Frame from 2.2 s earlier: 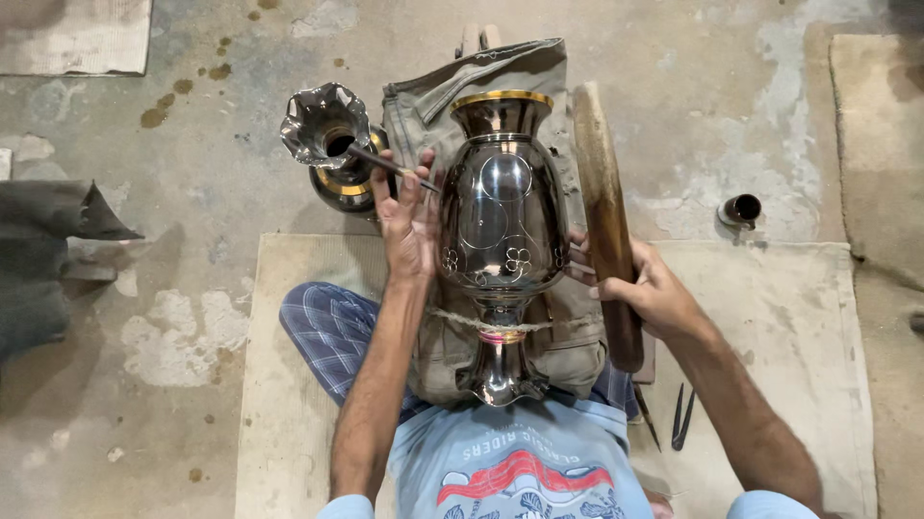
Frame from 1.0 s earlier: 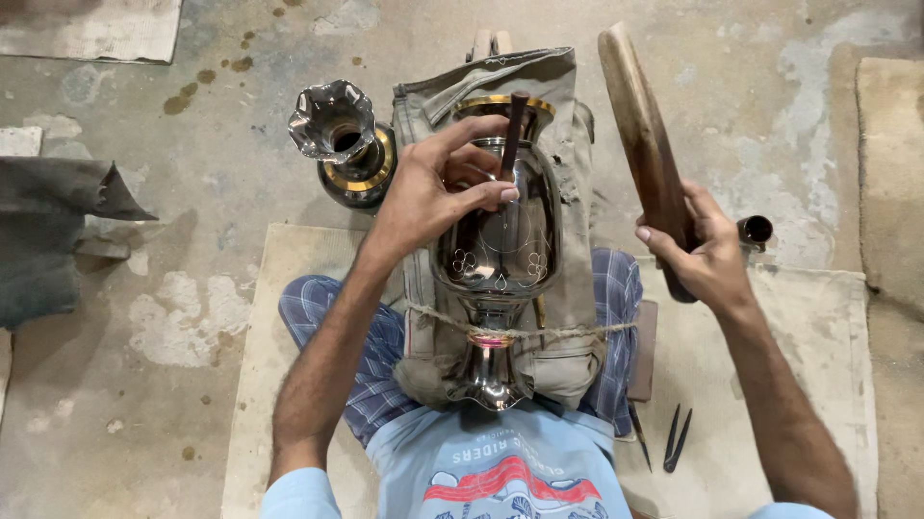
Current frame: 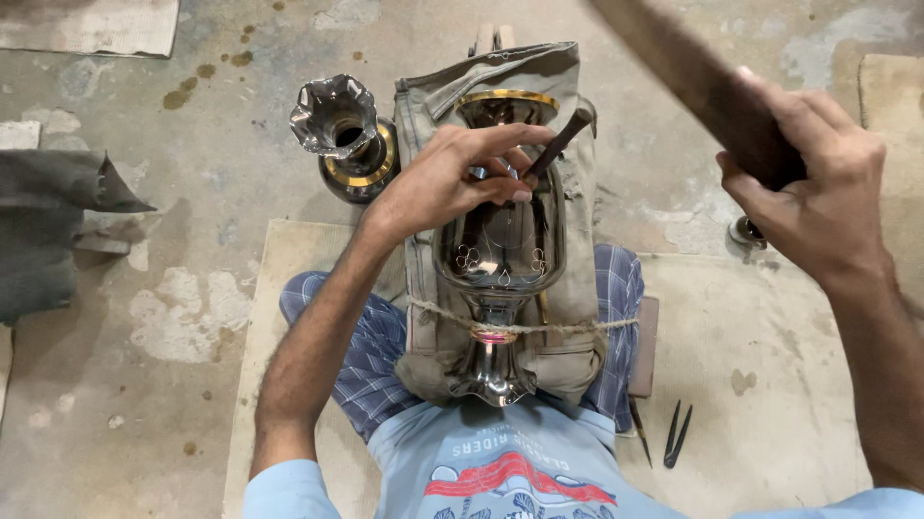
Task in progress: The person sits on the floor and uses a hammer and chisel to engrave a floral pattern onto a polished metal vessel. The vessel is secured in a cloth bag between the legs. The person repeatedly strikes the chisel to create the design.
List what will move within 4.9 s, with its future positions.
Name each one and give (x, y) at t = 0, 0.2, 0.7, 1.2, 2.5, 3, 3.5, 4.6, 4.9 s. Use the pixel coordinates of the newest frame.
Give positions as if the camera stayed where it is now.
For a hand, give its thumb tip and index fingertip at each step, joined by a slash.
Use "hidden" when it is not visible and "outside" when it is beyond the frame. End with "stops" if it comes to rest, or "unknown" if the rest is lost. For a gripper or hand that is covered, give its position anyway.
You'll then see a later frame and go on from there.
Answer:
dark metal chisel: (549, 156) (550, 155) (528, 143) (506, 137) (458, 179) (453, 191) (467, 190) (454, 182) (455, 173)
long wooden mallet stick: (693, 79) (689, 97) (694, 54) hidden (423, 65) (447, 119) (457, 121) (399, 82) (414, 45)
left hand: (524, 193)/(552, 133) (525, 191)/(554, 133) (518, 188)/(531, 129) (514, 181)/(498, 119) (487, 191)/(454, 165) (488, 199)/(454, 181) (497, 202)/(467, 190) (488, 192)/(445, 160) (490, 184)/(457, 164)
right hand: (728, 160)/(740, 83) (725, 169)/(730, 92) (720, 131)/(700, 44) unknown

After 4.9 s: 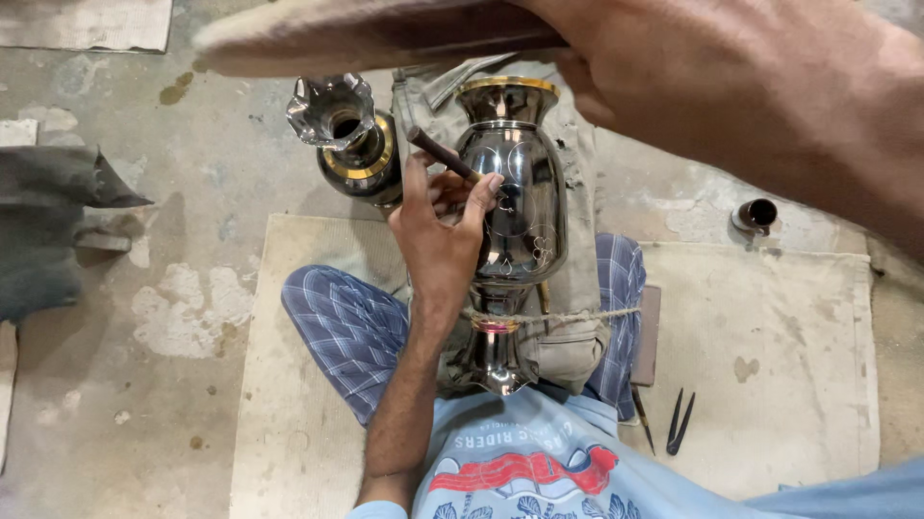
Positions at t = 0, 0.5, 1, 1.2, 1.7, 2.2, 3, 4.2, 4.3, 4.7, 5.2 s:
dark metal chisel: (455, 163) (469, 142) (497, 129) (506, 131) (520, 135) (520, 129) (536, 140) (512, 146) (510, 146) (489, 152) (463, 172)
long wooden mallet stick: (411, 32) (526, 17) (596, 39) (691, 38) (703, 59) (666, 101) (677, 139) (679, 35) (635, 53) (643, 16) (476, 35)
left hand: (490, 173)/(457, 154) (498, 172)/(471, 135) (508, 176)/(488, 115) (512, 179)/(498, 117) (520, 184)/(514, 117) (517, 174)/(519, 102) (517, 179)/(539, 118) (512, 192)/(506, 128) (513, 191)/(507, 126) (506, 187)/(484, 130) (495, 195)/(456, 155)
right hand: (551, 33)/(501, 10) (639, 42)/(632, 20) (687, 82)/(684, 24) (698, 81)/(691, 28) (717, 109)/(693, 29) (719, 168)/(698, 84) (727, 189)/(721, 121) (722, 85)/(696, 12) (709, 85)/(698, 9) (690, 69)/(663, 5) (625, 70)/outside

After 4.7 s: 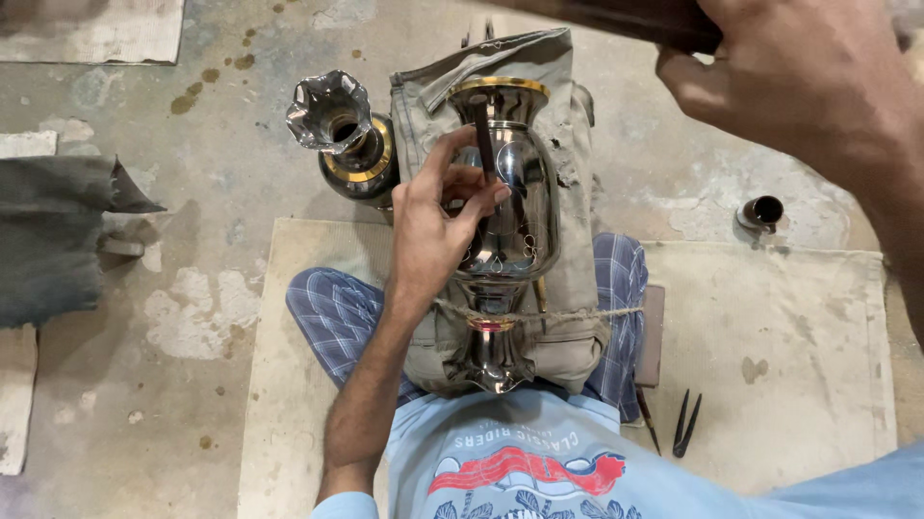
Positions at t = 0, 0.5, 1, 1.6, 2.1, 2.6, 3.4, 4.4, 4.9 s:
dark metal chisel: (487, 153) (461, 173) (458, 184) (459, 173) (466, 171) (498, 149) (549, 156) (574, 203) (568, 180)
long wooden mallet stick: (635, 14) (467, 37) (458, 48) (514, 30) (492, 57) (603, 35) (700, 102) (662, 225) (632, 246)
left hand: (504, 188)/(481, 132) (493, 196)/(453, 157) (491, 199)/(450, 170) (492, 191)/(449, 154) (496, 189)/(457, 154) (515, 187)/(492, 136) (524, 199)/(542, 142) (531, 220)/(579, 187) (530, 209)/(573, 162)
right hand: (684, 66)/(655, 3) (615, 68)/outside (610, 65)/(533, 30) (643, 60)/outside (625, 69)/(567, 18) (698, 87)/(660, 14) (699, 180)/(719, 105) (668, 263)/(701, 222) (622, 299)/(654, 235)

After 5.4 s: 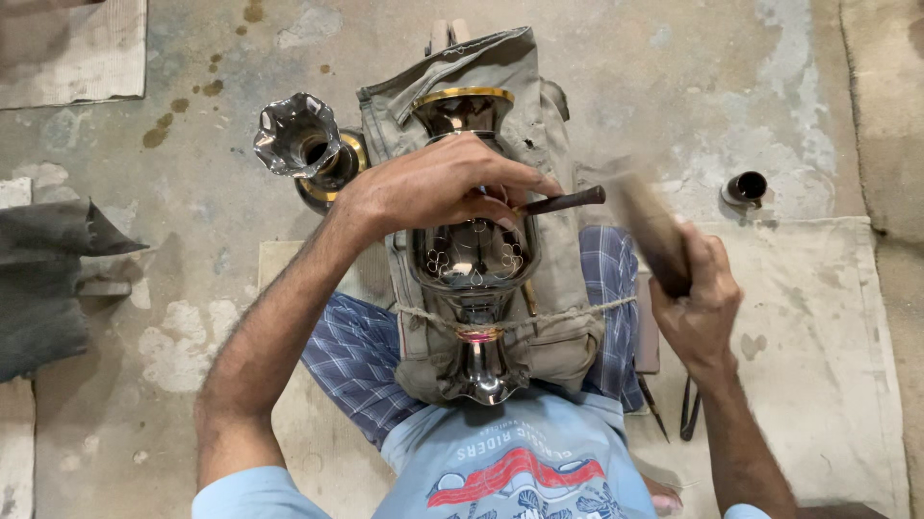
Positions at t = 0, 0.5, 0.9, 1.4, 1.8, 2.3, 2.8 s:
dark metal chisel: (554, 203) (548, 189) (556, 178) (553, 210) (556, 203) (546, 162) (514, 139)
long wooden mallet stick: (651, 231) (638, 223) (592, 250) (647, 232) (650, 226) (640, 170) (705, 60)
left hand: (516, 224)/(560, 187) (514, 215)/(554, 169) (516, 209)/(559, 164) (515, 225)/(558, 190) (514, 219)/(555, 185) (507, 199)/(538, 149) (499, 184)/(510, 129)
right hand: (657, 264)/(691, 233) (640, 279)/(664, 221) (614, 304)/(617, 236) (642, 273)/(670, 239) (645, 258)/(677, 225) (658, 230)/(685, 179) (682, 135)/(687, 45)

